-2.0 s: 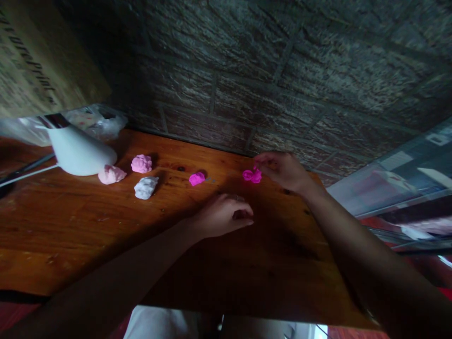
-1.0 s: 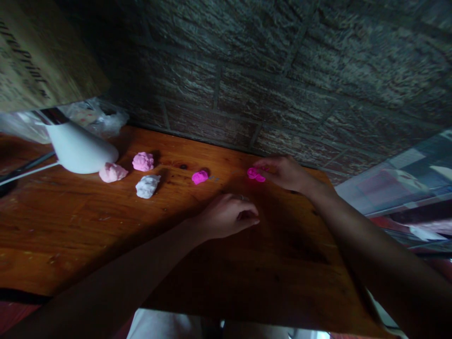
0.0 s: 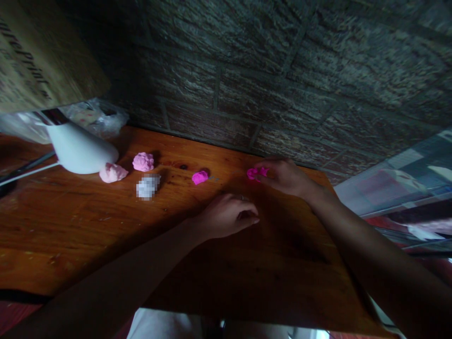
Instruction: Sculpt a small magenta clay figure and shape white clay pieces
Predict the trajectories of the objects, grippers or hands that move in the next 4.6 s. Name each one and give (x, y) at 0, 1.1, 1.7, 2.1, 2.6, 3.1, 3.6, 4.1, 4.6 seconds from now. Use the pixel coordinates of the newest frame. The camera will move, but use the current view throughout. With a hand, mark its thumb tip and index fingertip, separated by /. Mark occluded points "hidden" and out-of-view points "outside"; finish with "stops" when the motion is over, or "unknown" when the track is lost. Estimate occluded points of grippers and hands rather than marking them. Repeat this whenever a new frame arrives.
left hand: (257, 220)/(256, 222) (258, 220)/(256, 222) (257, 221)/(256, 221) (252, 202)/(249, 195) (251, 182)/(246, 164) (254, 178)/(253, 170) (256, 181)/(253, 172) (254, 184)/(250, 168) (235, 177)/(232, 159)
right hand: (255, 175)/(252, 173) (255, 178)/(249, 176) (253, 180)/(247, 172) (273, 174)/(274, 163) (263, 187)/(263, 169) (261, 180)/(261, 165) (261, 182)/(261, 167) (261, 185)/(263, 165) (276, 181)/(276, 180)

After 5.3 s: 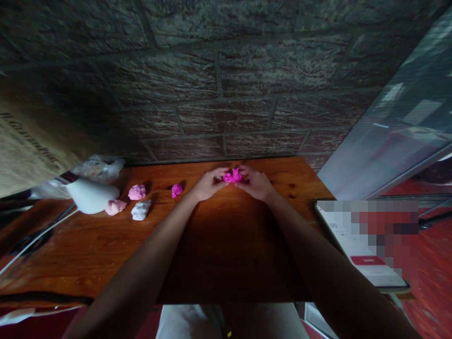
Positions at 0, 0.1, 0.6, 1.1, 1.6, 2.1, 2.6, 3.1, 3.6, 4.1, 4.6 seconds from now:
magenta clay lump: (177, 190) (177, 190) (177, 190) (177, 190) (177, 190) (177, 190) (177, 190) (194, 192) (213, 195) (207, 194) (203, 197)
left hand: (229, 184)/(231, 171) (230, 184)/(231, 171) (229, 181)/(228, 174) (230, 184)/(227, 174) (230, 186)/(226, 170) (228, 184)/(227, 172) (228, 185)/(226, 173) (197, 183)/(191, 171) (211, 204)/(215, 194) (206, 202)/(208, 187) (205, 205)/(207, 194)
right hand: (237, 185)/(235, 169) (237, 184)/(234, 169) (235, 183)/(234, 169) (235, 185)/(233, 173) (235, 186)/(234, 171) (235, 184)/(233, 172) (235, 185)/(233, 171) (246, 175)/(250, 165) (212, 206)/(209, 195) (210, 199)/(207, 192) (206, 203)/(202, 197)

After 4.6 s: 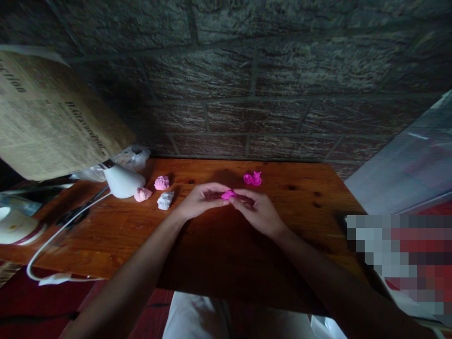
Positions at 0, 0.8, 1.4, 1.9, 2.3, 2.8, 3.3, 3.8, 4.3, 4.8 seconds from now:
magenta clay lump: (228, 195) (227, 199) (223, 184) (206, 183) (205, 186) (203, 191) stops
small magenta clay piece: hidden hidden (241, 189) (234, 195) (236, 199) (234, 198) (232, 194) (233, 194) (231, 190) (230, 191)
left hand: (229, 203)/(230, 192) (230, 206)/(232, 200) (218, 183)/(218, 178) (215, 183)/(210, 186) (214, 181)/(212, 176) (239, 204)/(241, 195) (233, 194)/(233, 189) (232, 192)/(234, 184) (234, 198)/(234, 191) (233, 196)/(234, 191)
right hand: (230, 201)/(226, 195) (228, 203)/(230, 201) (241, 188)/(242, 186) (234, 193)/(231, 192) (230, 208)/(229, 200) (234, 193)/(229, 196) (233, 194)/(229, 194) (234, 195)/(233, 189) (236, 195)/(235, 187) (232, 193)/(229, 187)

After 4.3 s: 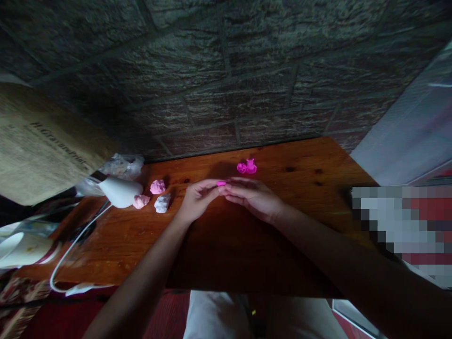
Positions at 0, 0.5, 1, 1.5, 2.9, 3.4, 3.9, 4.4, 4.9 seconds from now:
small magenta clay piece: (221, 184) (221, 185) (222, 183) (224, 182) (229, 180) (231, 177) (223, 190) (235, 180) (231, 187)
left hand: (226, 191)/(226, 185) (224, 190)/(226, 184) (222, 184)/(221, 183) (227, 191)/(225, 182) (227, 186)/(227, 181) (221, 180)/(220, 182) stops
right hand: (225, 188)/(226, 180) (222, 187)/(221, 181) (222, 190)/(220, 183) (223, 185)/(221, 184) (226, 182)/(223, 182) (232, 175)/(234, 173) (221, 192)/(218, 194) (223, 185)/(224, 182) (226, 187)/(224, 186)

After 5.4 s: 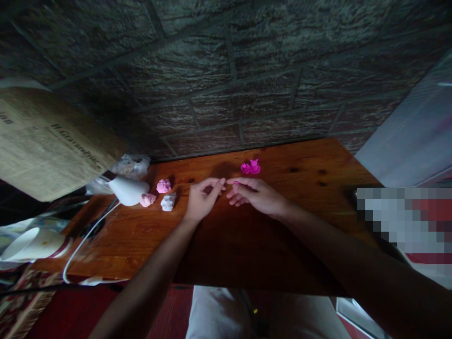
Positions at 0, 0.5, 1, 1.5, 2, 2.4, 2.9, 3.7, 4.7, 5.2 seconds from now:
magenta clay lump: (197, 189) (197, 189) (197, 189) (197, 189) (197, 189) (197, 189) (206, 187) hidden hidden hidden
small magenta clay piece: (236, 186) (234, 189) (231, 194) (233, 184) (232, 191) (233, 191) (240, 191) (237, 190) (230, 187) (229, 186)
left hand: (225, 182)/(226, 188) (225, 182)/(225, 188) (224, 181)/(225, 188) (226, 182)/(225, 188) (224, 182)/(225, 188) (204, 176)/(202, 171) (212, 193)/(210, 181) (225, 187)/(228, 189) (228, 188)/(232, 192) (231, 191)/(233, 193)
right hand: (229, 185)/(224, 183) (228, 187)/(228, 188) (223, 191)/(226, 196) (227, 183)/(224, 189) (228, 188)/(229, 188) (227, 192)/(227, 189) (237, 196)/(231, 195) (235, 196)/(229, 186) (229, 191)/(226, 185) (227, 188)/(225, 190)

